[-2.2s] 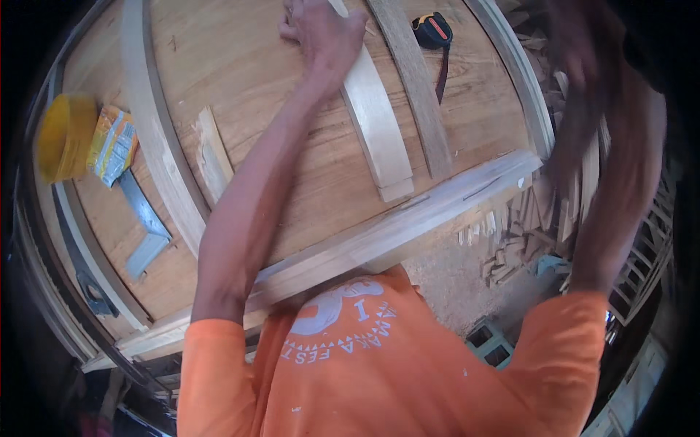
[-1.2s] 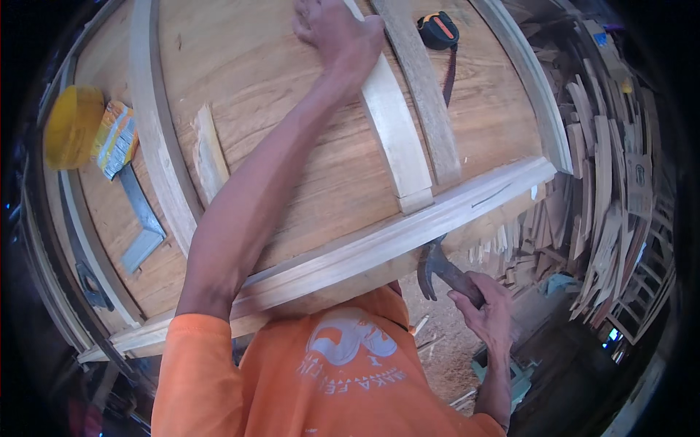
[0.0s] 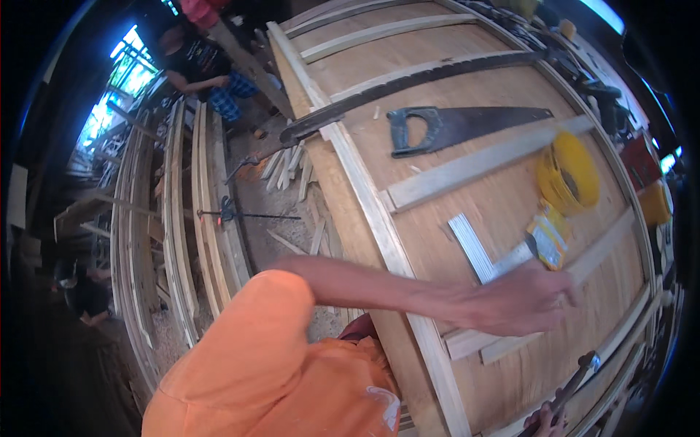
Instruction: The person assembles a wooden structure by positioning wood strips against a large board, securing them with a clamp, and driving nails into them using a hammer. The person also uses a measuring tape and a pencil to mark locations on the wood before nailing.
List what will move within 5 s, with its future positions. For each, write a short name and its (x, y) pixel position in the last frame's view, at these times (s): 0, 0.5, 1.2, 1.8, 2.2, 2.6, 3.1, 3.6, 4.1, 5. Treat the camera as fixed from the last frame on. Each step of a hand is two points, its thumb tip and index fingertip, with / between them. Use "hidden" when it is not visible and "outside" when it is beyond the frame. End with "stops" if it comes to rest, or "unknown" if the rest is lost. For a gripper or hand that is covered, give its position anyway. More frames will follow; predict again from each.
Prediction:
claw hammer: (567, 391) (573, 345) (553, 362) stops
black and orange tape measure: (559, 426) (559, 426) (559, 426) (559, 426) (559, 426) (541, 426) (485, 417) (286, 327) (169, 125) (188, 93)
left hand: (557, 316)/(566, 301) (352, 228)/(343, 193) (358, 242)/(359, 199) (288, 49)/(301, 41) (290, 53)/(306, 49) (258, 42)/(242, 55) (170, 114)/(159, 129) (203, 213)/(230, 198) (177, 135)/(204, 131) (359, 6)/(358, 15)
right hand: (542, 408)/(557, 396) (564, 346)/(575, 342) (420, 253)/(448, 243) (446, 264)/(447, 273) (451, 258)/(452, 276) (559, 429)/(569, 431) (576, 421)/(583, 421) (329, 364)/(448, 367) (186, 168)/(197, 123) (181, 162)/(204, 188)

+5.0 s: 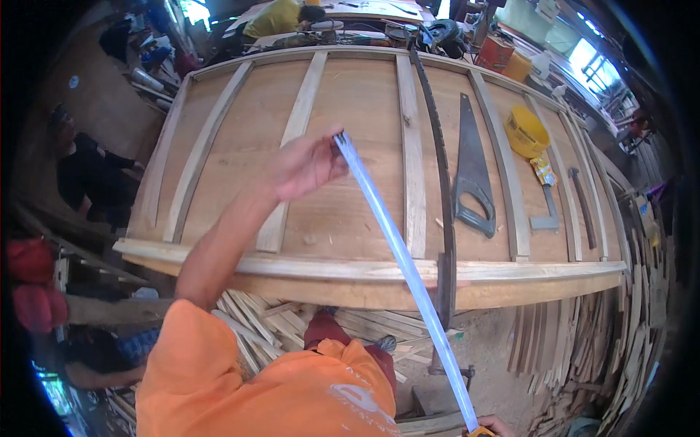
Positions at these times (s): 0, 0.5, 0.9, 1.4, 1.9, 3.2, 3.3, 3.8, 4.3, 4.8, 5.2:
black and orange tape measure: (479, 432) (455, 231) (426, 134) (419, 172) (410, 364) (409, 345) stops
left hand: (337, 125)/(349, 140) (402, 90)/(406, 98) (406, 78)/(412, 81) (406, 98)/(406, 103) (413, 164)/(416, 168) (377, 219)/(398, 218) (378, 226)/(403, 226) (381, 229)/(411, 229) (381, 229)/(408, 224) (388, 223)/(416, 221) (387, 220)/(415, 218)
right hand: (495, 435)/(473, 423) (448, 178)/(428, 204) (416, 95)/(407, 112) (414, 130)/(402, 152) (418, 342)/(412, 346) (407, 332)/(407, 339) (407, 333)/(407, 340) (410, 332)/(409, 337) stops

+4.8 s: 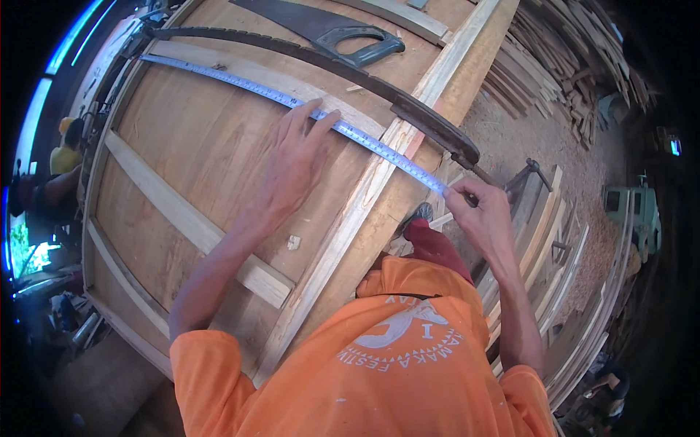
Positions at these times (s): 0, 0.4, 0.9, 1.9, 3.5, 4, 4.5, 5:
long metal bar clamp: (348, 72) (348, 72) (348, 72) (348, 72) (348, 72) (348, 72) (358, 82) (361, 79)
left hand: (321, 144)/(337, 111) (316, 142)/(334, 111) (367, 228)/(379, 198) (459, 202)/(448, 181) (452, 196)/(439, 180) (450, 203)/(441, 187) stops
right hand: (451, 191)/(455, 192) (451, 191)/(453, 192) (444, 189)/(451, 193) (463, 170)/(448, 180) (559, 107)/(541, 84) unknown

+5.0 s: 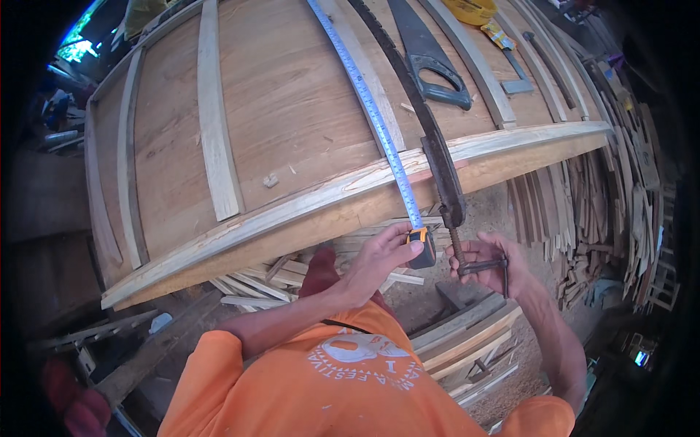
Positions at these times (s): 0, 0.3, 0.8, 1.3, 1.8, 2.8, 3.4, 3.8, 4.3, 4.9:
black and orange tape measure: (420, 248) (421, 249) (420, 246) (419, 240) (417, 240) (416, 239) (419, 235) (421, 241) (417, 247) (412, 236)
long metal bar clamp: (421, 109) (423, 112) (422, 110) (424, 111) (422, 113) (408, 88) stops
left hand: (417, 242)/(422, 228) (420, 243)/(424, 228) (418, 238)/(423, 224) (415, 234)/(418, 223) (414, 232)/(418, 222) (411, 229)/(416, 221) (413, 227)/(423, 222) (412, 217)/(422, 222) (416, 221)/(424, 232) (408, 207)/(416, 216)
right hand: (486, 224)/(451, 248) (476, 236)/(452, 251) (440, 269)/(453, 246) (415, 276)/(453, 251) (449, 257)/(456, 243) (465, 253)/(468, 239) (412, 241)/(433, 222) (407, 242)/(434, 224) (405, 256)/(434, 231) (398, 244)/(431, 219)

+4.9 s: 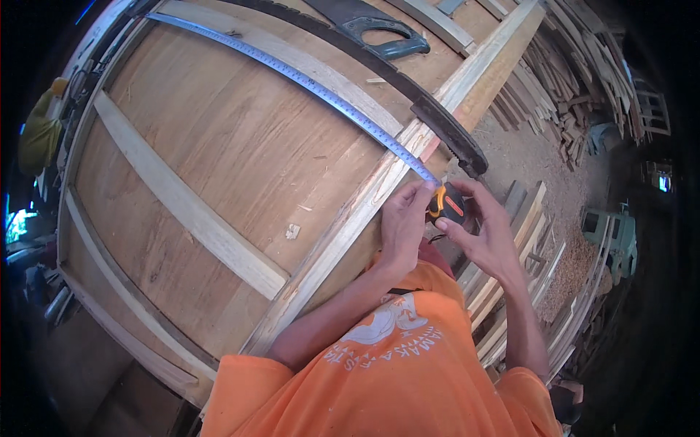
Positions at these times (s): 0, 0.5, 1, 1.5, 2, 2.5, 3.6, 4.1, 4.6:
black and orange tape measure: (446, 205) (446, 206) (446, 205) (446, 204) (443, 199) (372, 158) (207, 150) (217, 129) (217, 129)
left hand: (427, 180)/(437, 183) (426, 181)/(435, 187) (427, 181)/(433, 186) (427, 179)/(434, 188) (422, 177)/(430, 187) (319, 96)/(336, 94) (147, 279)/(125, 203) (290, 281)/(280, 256) outside
right hand: (441, 222)/(454, 182) (441, 224)/(453, 184) (441, 220)/(451, 184) (440, 220)/(450, 184) (437, 217)/(445, 180) (357, 160)/(368, 144) (190, 156)/(198, 132) outside outside

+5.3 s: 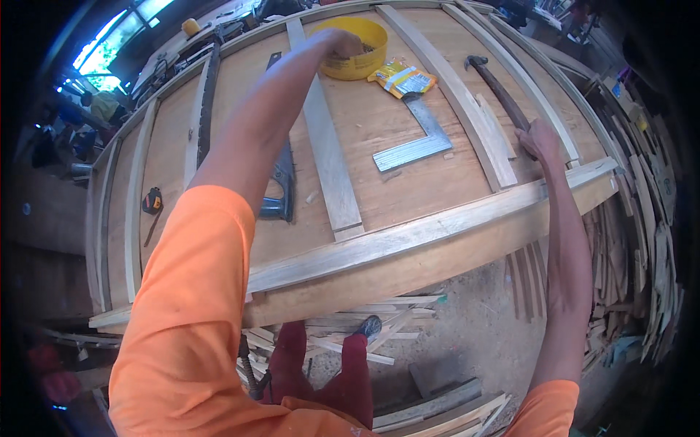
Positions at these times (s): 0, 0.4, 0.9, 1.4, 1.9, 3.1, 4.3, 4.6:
claw hammer: (503, 98) (506, 99) (507, 98) (537, 94) (589, 258) (224, 399) (202, 358) (201, 358)
yellow plastic nail tub: (350, 50) (369, 82) (370, 81) (370, 81) (370, 81) (370, 81) hidden hidden
left hand: (350, 55)/(358, 51) (388, 85)/(388, 89) (374, 47)/(373, 48) (255, 53)/(267, 42) (135, 242)/(138, 243) (190, 271)/(196, 268) (217, 282)/(221, 276) (215, 281)/(218, 277)
right hand: (516, 127)/(531, 128) (519, 128)/(535, 130) (521, 130)/(535, 132) (539, 111)/(550, 114) (630, 210)/(613, 173) (181, 403)/(208, 406) (185, 385)/(205, 376) (186, 386)/(205, 375)

